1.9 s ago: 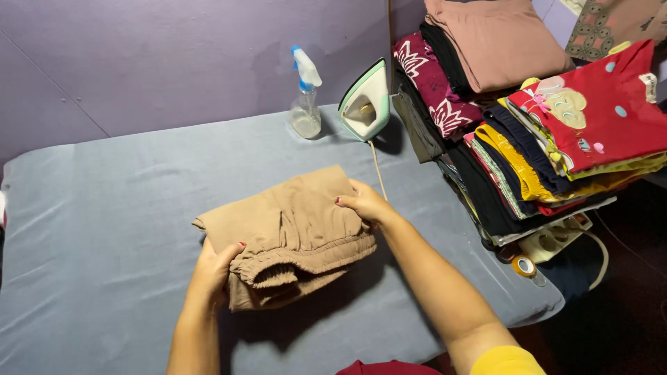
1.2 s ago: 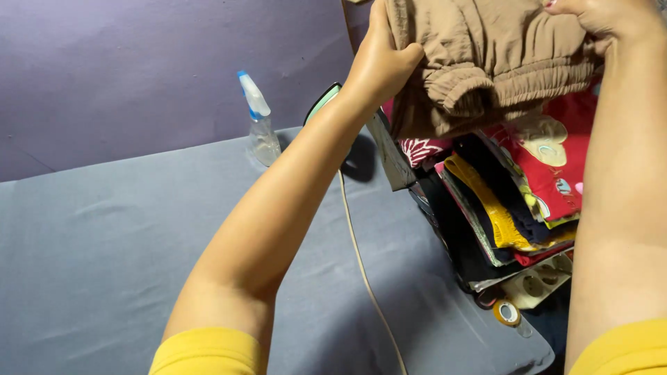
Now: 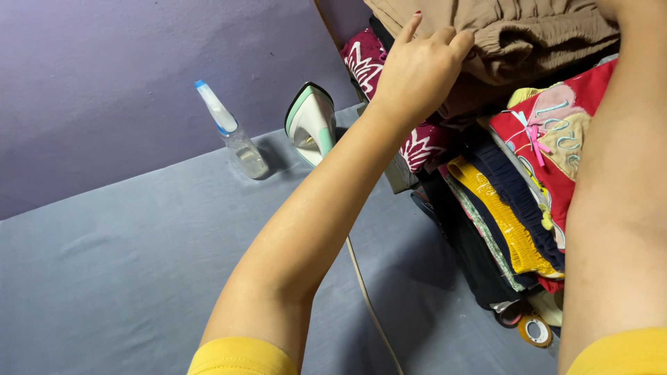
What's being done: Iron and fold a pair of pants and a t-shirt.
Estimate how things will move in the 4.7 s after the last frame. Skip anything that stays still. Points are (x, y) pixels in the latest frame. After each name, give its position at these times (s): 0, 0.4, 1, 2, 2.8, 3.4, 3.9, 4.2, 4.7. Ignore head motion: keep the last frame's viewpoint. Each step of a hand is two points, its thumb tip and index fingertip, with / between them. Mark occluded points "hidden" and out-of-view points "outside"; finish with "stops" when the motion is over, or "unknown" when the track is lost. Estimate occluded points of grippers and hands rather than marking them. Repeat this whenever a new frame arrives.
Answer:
folded tan pants: (500, 36) (492, 49) (453, 55) hidden hidden hidden hidden hidden hidden
left hand: (453, 56)/(463, 38) (459, 107)/(451, 48) (355, 279)/(354, 237) outside outside outside unknown

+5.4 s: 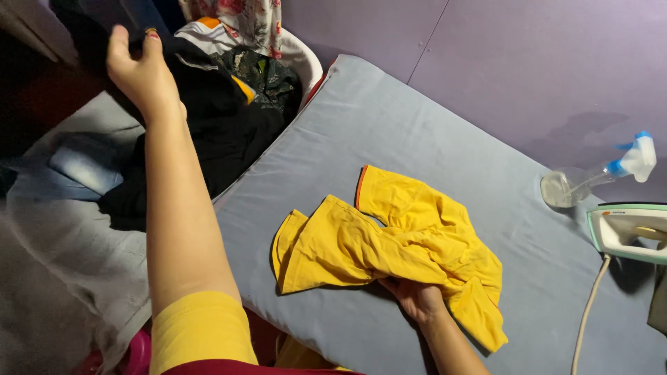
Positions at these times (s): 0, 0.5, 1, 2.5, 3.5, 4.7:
yellow t-shirt with orange sleeve trim: (406, 245) (401, 242) (398, 241) (450, 287) (417, 296) (413, 296)
black garment with beige drawstrings: (182, 99) (163, 149) (151, 196) (151, 196) (132, 197) (128, 134)
orange and gray garment with black lettering: (243, 90) (212, 121) (211, 136) (230, 141) stops
left hand: (149, 32)/(120, 22) (124, 85)/(114, 85) (215, 163)/(213, 151) (438, 334)/(452, 266) (131, 227)/(66, 246) (11, 81)/outside
right hand: (418, 257)/(398, 247) (413, 255)/(394, 246) (414, 255)/(397, 244) (506, 317)/(493, 295) (454, 314)/(450, 300) (453, 313)/(447, 302)

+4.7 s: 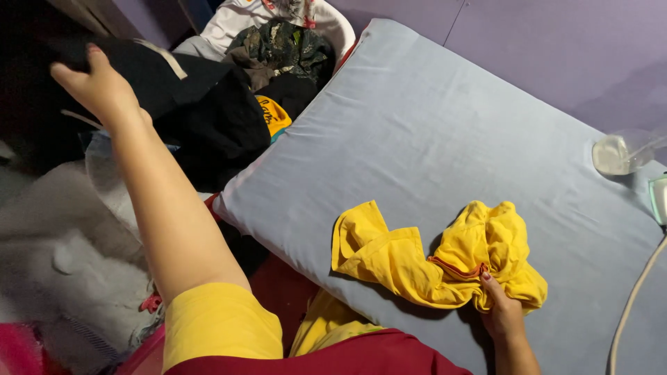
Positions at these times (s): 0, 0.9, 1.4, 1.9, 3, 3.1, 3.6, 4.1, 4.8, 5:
yellow t-shirt with orange sleeve trim: (448, 260) (500, 256) (573, 293) (519, 159) (469, 217) (463, 239) (440, 253) (439, 241) (452, 223) (455, 221)
black garment with beige drawstrings: (182, 109) (200, 142) stops
left hand: (94, 57)/(63, 54) (434, 199)/(462, 220) (445, 254)/(456, 239) (459, 95)/(455, 85) (395, 271)/(399, 260) (376, 289)/(378, 280) (381, 142)/(354, 132) (413, 124)/(405, 103) (418, 173)/(401, 152) (396, 219)/(382, 210)
right hand: (490, 277)/(483, 268) (617, 260)/(609, 227) unknown

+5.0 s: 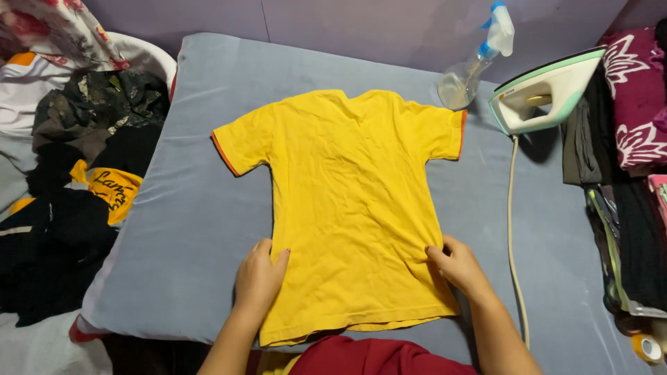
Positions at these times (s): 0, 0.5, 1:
yellow t-shirt with orange sleeve trim: (352, 214) (354, 219) (357, 241)
left hand: (288, 249)/(271, 245) (268, 296)/(263, 291) (237, 258)/(221, 258)
right hand: (430, 248)/(429, 247) (453, 291)/(453, 291) (467, 270)/(469, 278)

